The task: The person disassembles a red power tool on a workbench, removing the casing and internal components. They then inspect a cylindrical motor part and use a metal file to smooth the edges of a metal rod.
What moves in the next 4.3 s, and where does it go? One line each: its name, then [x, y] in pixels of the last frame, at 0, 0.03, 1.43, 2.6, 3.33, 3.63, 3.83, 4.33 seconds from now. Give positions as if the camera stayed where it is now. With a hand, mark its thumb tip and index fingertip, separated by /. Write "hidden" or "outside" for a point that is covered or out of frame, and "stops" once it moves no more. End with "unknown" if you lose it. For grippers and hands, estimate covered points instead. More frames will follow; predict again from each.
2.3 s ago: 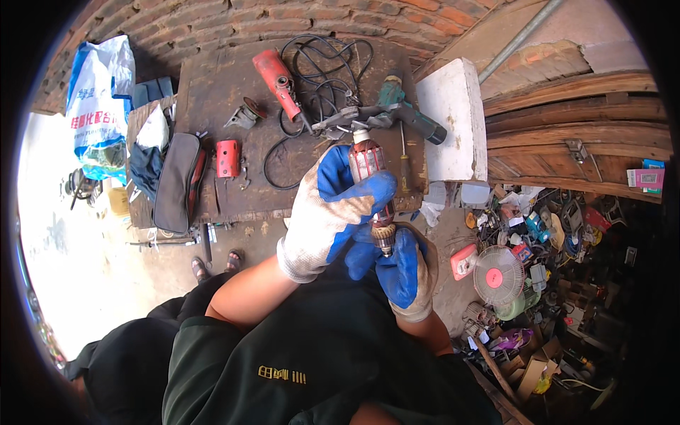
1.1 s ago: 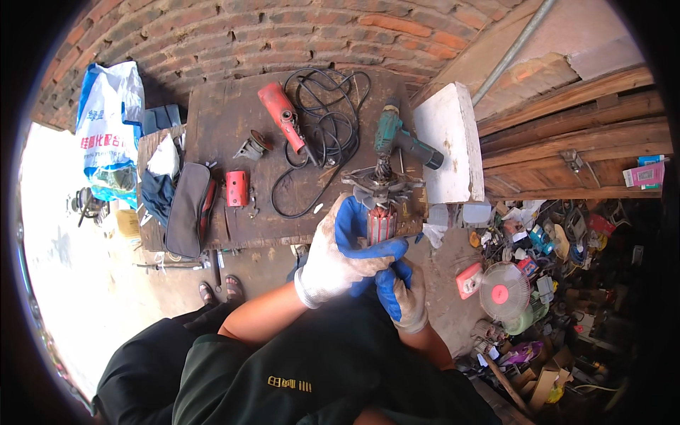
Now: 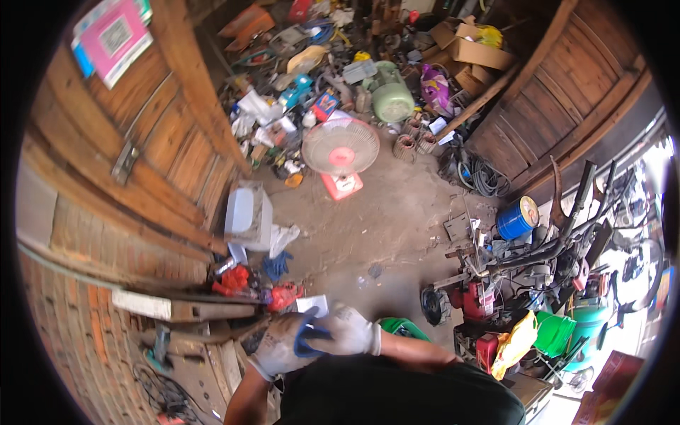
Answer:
cylindrical motor armature: hidden hidden [404, 81] [359, 42] [349, 46] [345, 56] [350, 51] [352, 51]
small dark gear puller: hidden hidden [457, 105] [419, 44] hidden hidden hidden hidden
short metal tube: hidden hidden hidden [408, 26] [407, 64] [406, 65] [406, 67] hidden
left hand: [319, 355]/[311, 317] [327, 347]/[322, 307] [413, 87]/[408, 82] [365, 43]/[362, 44] [353, 47]/[348, 49] [347, 57]/[343, 58] [354, 54]/[351, 55] [357, 54]/[353, 56]
right hand: [308, 345]/[315, 334] [316, 337]/[323, 326] [458, 104]/[456, 104] [421, 43]/[422, 45] [406, 68]/[410, 71] [402, 65]/[405, 68] [399, 68]/[399, 71] [395, 62]/[396, 62]

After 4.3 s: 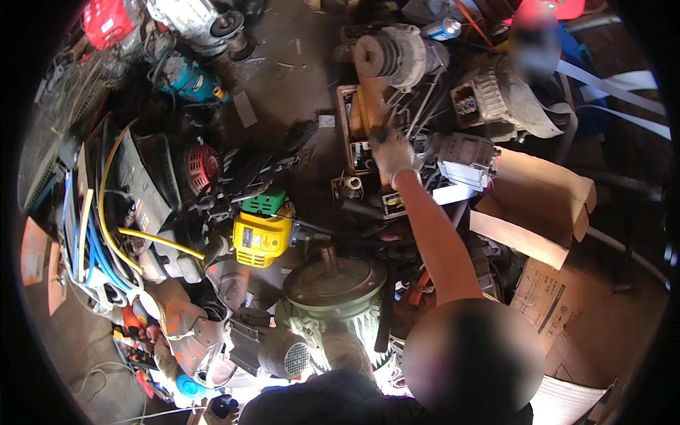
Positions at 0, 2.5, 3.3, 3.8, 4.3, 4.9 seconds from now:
cylindrical motor armature: [223, 407] outside outside outside outside outside
right hand: [374, 146]/[380, 134] outside outside outside outside outside

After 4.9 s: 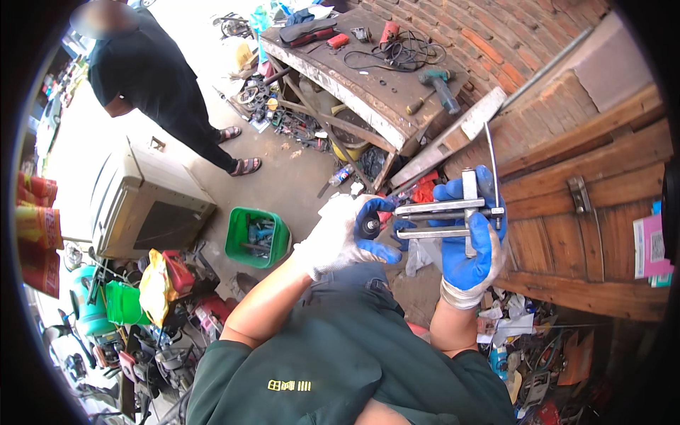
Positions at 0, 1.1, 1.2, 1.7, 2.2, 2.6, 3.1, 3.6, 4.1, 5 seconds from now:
cylindrical motor armature: [369, 225] [331, 45] [330, 43] [335, 42] [336, 42] [340, 46] [346, 51] [346, 50] [349, 56] [349, 56]
two-jaw bearing puller with T-handle: [452, 216] [352, 26] [350, 24] [354, 21] [357, 22] [357, 20] [356, 20] [355, 19] [361, 28] [364, 28]
left hand: [393, 263]/[386, 210] [327, 48]/[354, 43] [325, 45]/[352, 41] [331, 47]/[356, 36] [336, 46]/[357, 34] [339, 51]/[362, 38] [346, 57]/[363, 39] [345, 55]/[364, 40] [347, 61]/[368, 46] [349, 61]/[366, 44]
right hand: [478, 218]/[479, 173] outside/[370, 16] outside/[368, 14] outside/[367, 15] outside/[378, 13] outside/[388, 3] outside outside outside/[371, 1] outside

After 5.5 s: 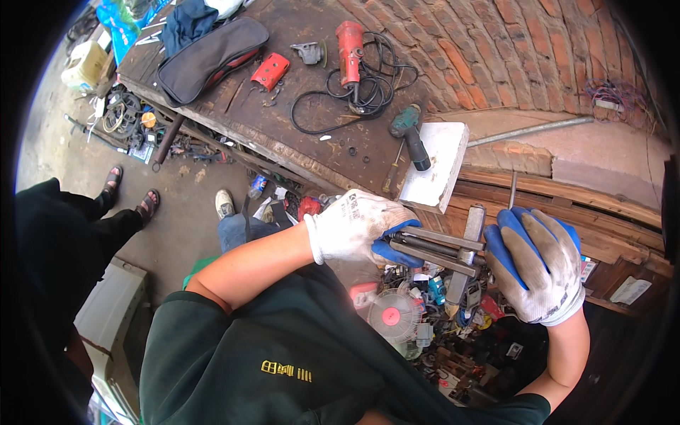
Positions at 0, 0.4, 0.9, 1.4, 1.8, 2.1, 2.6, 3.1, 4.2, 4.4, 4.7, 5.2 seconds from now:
cylindrical motor armature: [388, 237] [392, 236] [398, 241] [402, 246] [412, 253] [415, 250] [418, 253] [418, 257] hidden hidden hidden hidden
two-jaw bearing puller with T-handle: [446, 250] [453, 247] [458, 253] [461, 259] [467, 271] [466, 278] [468, 274] [467, 279] [459, 264] [458, 265] [459, 264] [458, 275]
left hand: [399, 260]/[414, 225] [408, 254]/[416, 224] [412, 268]/[427, 232] [413, 271]/[431, 233] [413, 270]/[427, 238] [409, 274]/[428, 233] [411, 255]/[427, 236] [414, 252]/[425, 238] [415, 278]/[426, 238] [415, 277]/[427, 236] [417, 276]/[429, 237] [413, 281]/[429, 242]
right hand: [505, 268]/[494, 249] [515, 264]/[507, 246] [480, 316]/[530, 227] [469, 316]/[480, 217] [481, 278]/[464, 233] [457, 288]/[468, 237] [447, 291]/[473, 239] [471, 279]/[479, 240] [504, 299]/[502, 266] [508, 297]/[501, 270] [501, 290]/[504, 271] [504, 295]/[513, 291]

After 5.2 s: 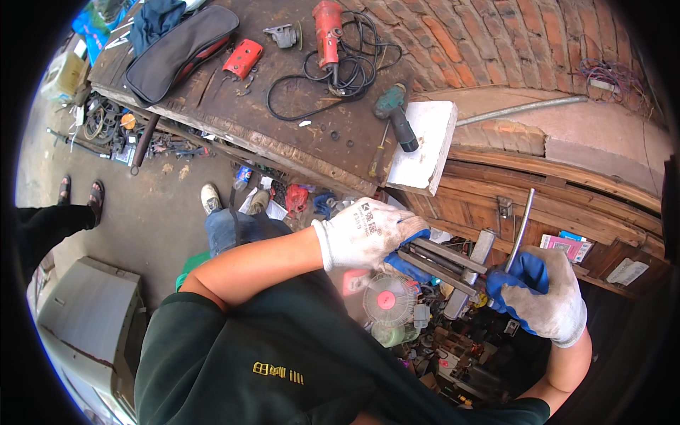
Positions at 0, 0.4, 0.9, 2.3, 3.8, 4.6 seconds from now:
left hand: [405, 273]/[421, 232] [407, 281]/[418, 235] [411, 288]/[421, 230] [407, 277]/[416, 238] [377, 273]/[407, 235] [404, 274]/[419, 234]
right hand: [504, 290]/[513, 285] [506, 306]/[505, 279] [500, 305]/[494, 279] [484, 319]/[508, 252] [479, 296]/[467, 255] [495, 305]/[508, 283]

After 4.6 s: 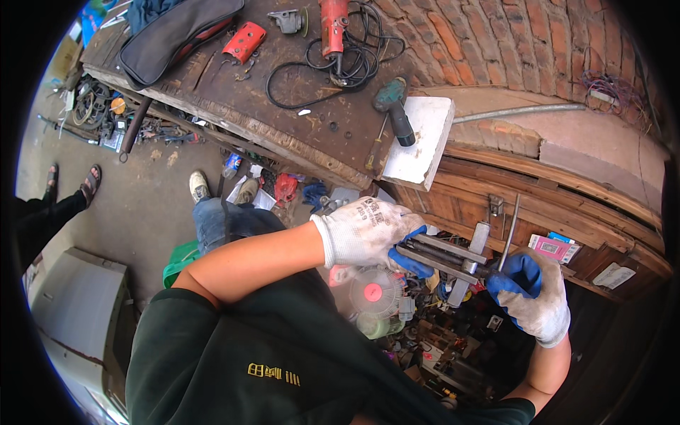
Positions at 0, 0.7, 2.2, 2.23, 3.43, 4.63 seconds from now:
two-jaw bearing puller with T-handle: [452, 259] [448, 261] [447, 265] [447, 266] [432, 265] [426, 256]
left hand: [404, 270]/[419, 230] [405, 277]/[419, 238] [405, 277]/[415, 240] [405, 277]/[415, 241] [394, 273]/[426, 233] [391, 272]/[400, 237]
right hand: [494, 302]/[507, 281] [492, 300]/[504, 269] [486, 297]/[487, 261] [485, 298]/[487, 262] [473, 309]/[469, 269] [478, 279]/[490, 259]

